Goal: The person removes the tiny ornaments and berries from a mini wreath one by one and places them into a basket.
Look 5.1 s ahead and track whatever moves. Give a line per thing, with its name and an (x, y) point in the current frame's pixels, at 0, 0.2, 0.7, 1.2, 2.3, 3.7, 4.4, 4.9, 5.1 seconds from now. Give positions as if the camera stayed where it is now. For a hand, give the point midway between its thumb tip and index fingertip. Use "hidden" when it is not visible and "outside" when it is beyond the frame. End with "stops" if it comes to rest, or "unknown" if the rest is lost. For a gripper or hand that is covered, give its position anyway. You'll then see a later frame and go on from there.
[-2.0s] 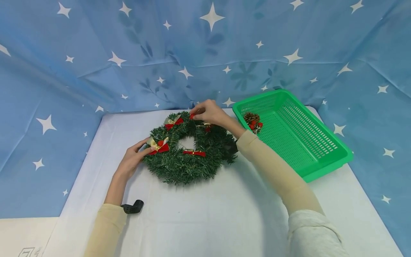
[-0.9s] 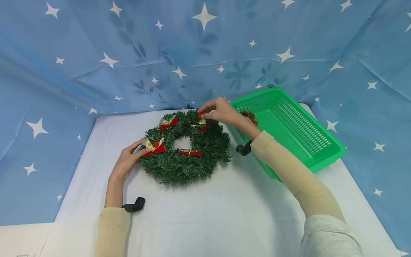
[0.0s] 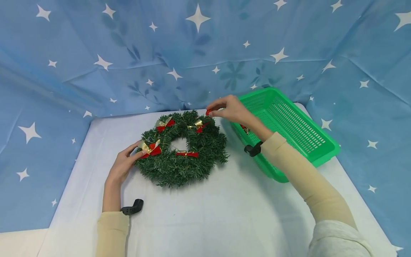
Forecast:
small red berry: (209, 113) (213, 111) (222, 108) (233, 108) (242, 118) (243, 122) stops
right hand: (210, 112) (215, 111) (224, 108) (235, 107) (247, 117) (245, 112) (234, 111) (223, 113) (218, 115)

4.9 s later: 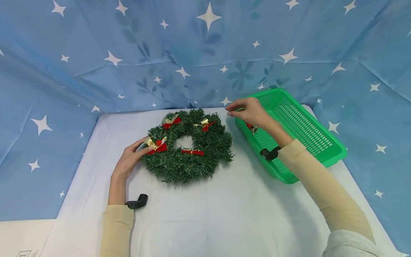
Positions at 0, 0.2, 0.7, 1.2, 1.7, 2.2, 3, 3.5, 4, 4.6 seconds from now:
right hand: (231, 112) (225, 114) (215, 118) (208, 120) (202, 122) (197, 123) (183, 128) (176, 131) (169, 134) (163, 138)

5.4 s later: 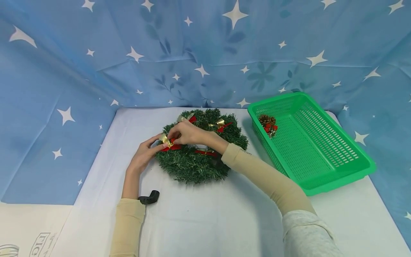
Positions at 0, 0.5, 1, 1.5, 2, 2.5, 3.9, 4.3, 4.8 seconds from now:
small red berry: (173, 141) (175, 140) (180, 136) (189, 133) (198, 131) (208, 128) (234, 122) (242, 119) (253, 117)
right hand: (173, 142) (176, 140) (183, 137) (192, 134) (201, 132) (211, 129) (237, 123) (245, 120) (257, 118)

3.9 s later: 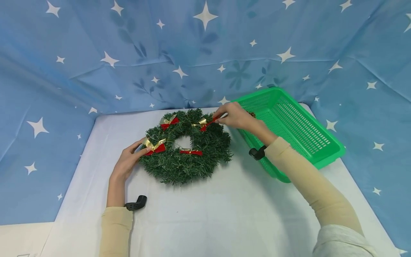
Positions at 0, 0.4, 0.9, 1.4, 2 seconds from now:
small red berry: (215, 120) (222, 116) (233, 114) (243, 117) hidden
right hand: (217, 121) (225, 117) (236, 115) (247, 117) (247, 121)

